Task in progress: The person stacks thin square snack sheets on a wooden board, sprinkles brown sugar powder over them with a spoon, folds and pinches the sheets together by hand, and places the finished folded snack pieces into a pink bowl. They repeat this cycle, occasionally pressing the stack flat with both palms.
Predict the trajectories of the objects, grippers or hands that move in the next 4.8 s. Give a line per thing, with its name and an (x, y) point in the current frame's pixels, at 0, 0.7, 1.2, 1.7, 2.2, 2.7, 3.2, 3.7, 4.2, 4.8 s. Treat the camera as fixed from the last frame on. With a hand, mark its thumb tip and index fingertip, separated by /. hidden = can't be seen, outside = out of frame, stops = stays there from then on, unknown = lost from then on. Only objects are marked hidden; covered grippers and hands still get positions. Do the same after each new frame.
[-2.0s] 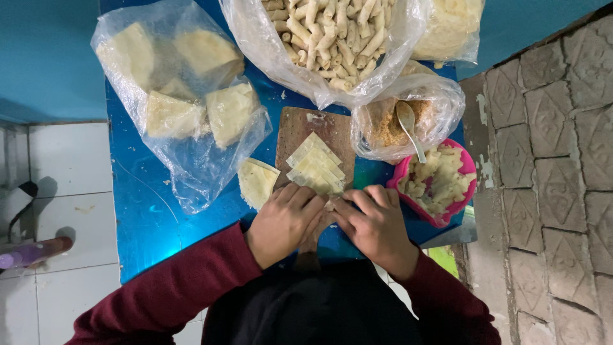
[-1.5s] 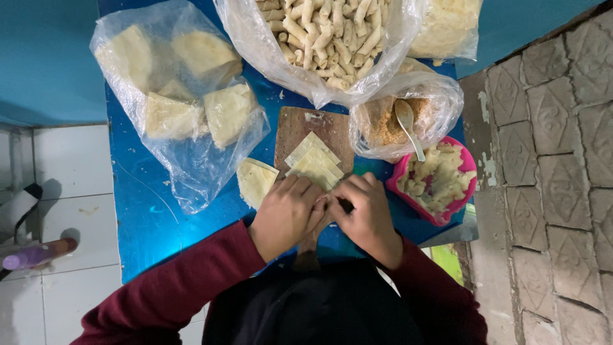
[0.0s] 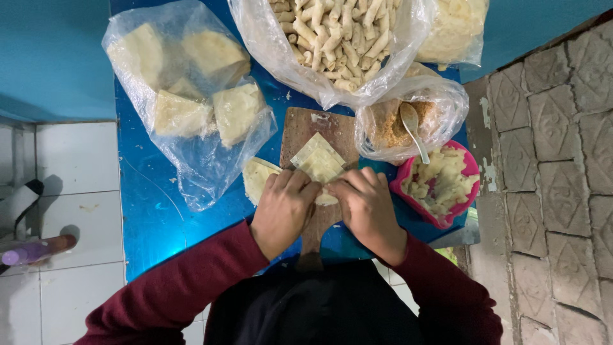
small white plastic spoon: (414, 131) (414, 131) (414, 131) (419, 125) (424, 119) (429, 103) (437, 114) (356, 181) (375, 171) (413, 123)
thin pale pastry sheet: (323, 186) (322, 180) (341, 154) hidden hidden hidden hidden hidden hidden hidden
left hand: (312, 203)/(317, 188) (317, 194)/(315, 180) (319, 194)/(308, 177) (320, 190)/(309, 177) (318, 189)/(308, 180) (312, 192)/(314, 188) (317, 191)/(312, 183) (311, 190)/(309, 173) (314, 192)/(313, 174) (319, 195)/(323, 177)
right hand: (337, 192)/(329, 187) (333, 194)/(327, 182) (346, 157)/(349, 148) (398, 114)/(431, 82) (422, 134)/(431, 121) (438, 110)/(437, 97) (462, 115)/(456, 110) (384, 184)/(378, 177) (404, 194)/(390, 182) (343, 198)/(350, 192)

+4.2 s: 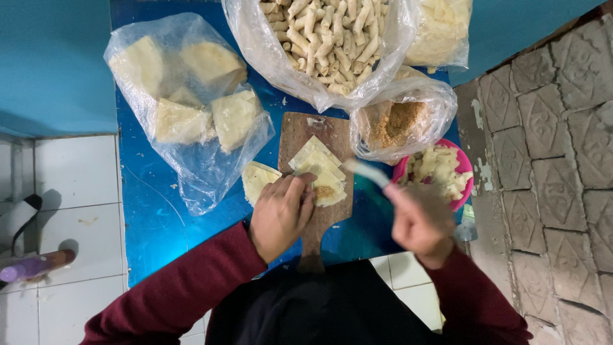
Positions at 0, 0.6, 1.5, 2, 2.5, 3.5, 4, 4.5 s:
small white plastic spoon: (371, 172) (406, 125) stops
left hand: (312, 196)/(311, 178) (317, 198)/(321, 181) (313, 208)/(317, 194) (311, 198)/(312, 192) (312, 189)/(312, 189) stops
right hand: (400, 194)/(386, 183) (341, 201)/(347, 195) (332, 206)/(332, 194) (326, 200)/(330, 191) (325, 197)/(330, 189) (320, 195)/(330, 188) (323, 205)/(330, 188) (330, 203)/(335, 185)

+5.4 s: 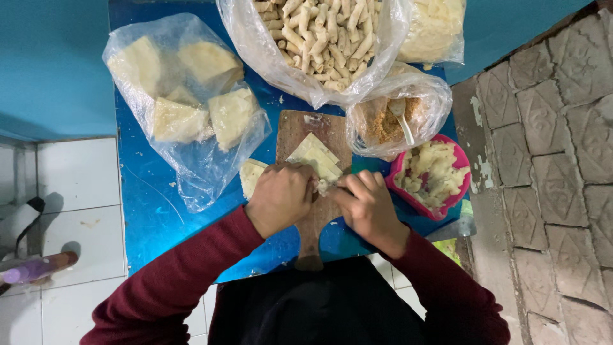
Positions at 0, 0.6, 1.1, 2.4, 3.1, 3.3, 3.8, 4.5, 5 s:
thin pale pastry sheet: (322, 186) (318, 187) (322, 188) (316, 191) (319, 190) (319, 190) (319, 185) (317, 179) (319, 171)
left hand: (315, 184)/(311, 183) (316, 190)/(311, 183) (318, 184)/(309, 181) (305, 188)/(307, 187) (310, 201)/(313, 185) (308, 196)/(312, 184) (304, 190)/(311, 180) (304, 185)/(310, 179) (306, 181)/(308, 174)
right hand: (342, 199)/(328, 191) (319, 203)/(321, 191) (327, 185)/(331, 183) (328, 189)/(323, 184) (322, 202)/(325, 184) (324, 190)/(325, 183) (333, 185)/(325, 178) (324, 181)/(323, 174) (332, 175)/(322, 165)

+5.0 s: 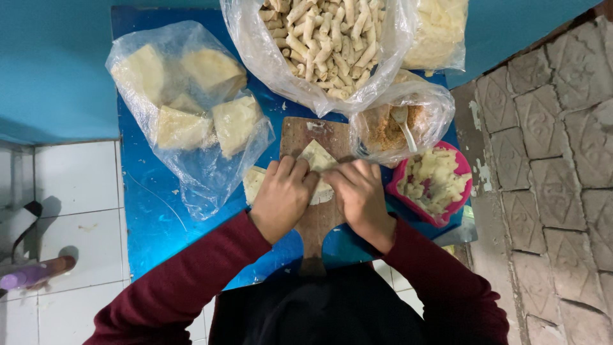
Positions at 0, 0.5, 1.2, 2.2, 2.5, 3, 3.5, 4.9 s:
small white plastic spoon: (404, 127) (404, 127) (404, 127) (418, 107) (421, 117) (340, 176) (415, 127) (418, 130)
thin pale pastry sheet: (321, 176) (318, 169) (339, 177) hidden hidden hidden hidden hidden
left hand: (307, 187)/(309, 180) (312, 183)/(312, 157) (331, 195)/(333, 183) (312, 175)/(308, 159) (296, 188)/(286, 172) (295, 188)/(286, 179) (308, 189)/(296, 183) (315, 204)/(316, 185)
right hand: (334, 181)/(324, 171) (332, 184)/(324, 169) (355, 179)/(354, 150) (424, 104)/(420, 100) (446, 115)/(440, 113) (367, 181)/(359, 173) (434, 148)/(432, 137) (332, 195)/(328, 187)

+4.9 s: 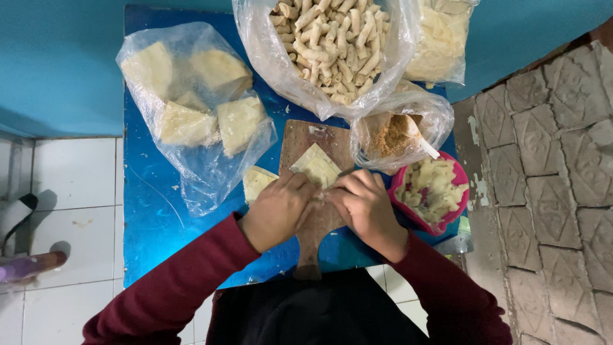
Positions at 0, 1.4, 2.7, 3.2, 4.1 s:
thin pale pastry sheet: (321, 193) (314, 185) (317, 183) (316, 177) (319, 155)
left hand: (314, 209)/(316, 190) (304, 193)/(308, 183) (301, 192)/(307, 180) (302, 188)/(308, 177) (308, 180)/(310, 153)
right hand: (332, 200)/(328, 193) (328, 190)/(319, 182) (320, 179)/(322, 175) (321, 179)/(319, 174) (330, 165)/(330, 157)

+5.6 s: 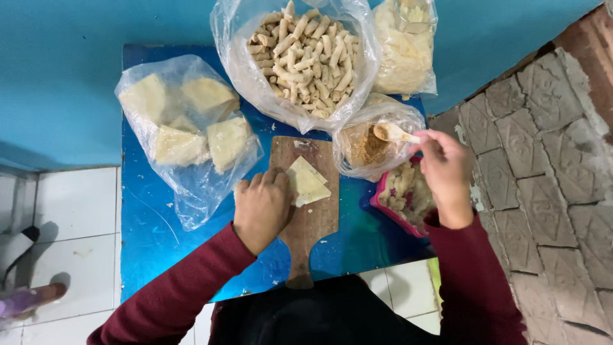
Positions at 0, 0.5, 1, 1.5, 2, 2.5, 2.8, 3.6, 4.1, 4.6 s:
small white plastic spoon: (399, 135) (339, 181) (357, 171) (385, 146) stops
left hand: (289, 195)/(282, 180) (295, 196)/(286, 185) (295, 190)/(293, 179) (304, 190)/(301, 180) (304, 196)/(303, 181) (306, 211)/(304, 193) (304, 198)/(301, 190) (296, 197)/(299, 188) (297, 197)/(299, 188) (294, 190)/(299, 182)
right hand: (424, 136)/(417, 132) (365, 181)/(356, 176) (381, 191)/(372, 184) (327, 192)/(333, 186) (321, 193)/(323, 180) (322, 201)/(318, 193) (316, 199)/(316, 189) (324, 190)/(311, 184) (312, 193)/(310, 186) (313, 186)/(318, 180)

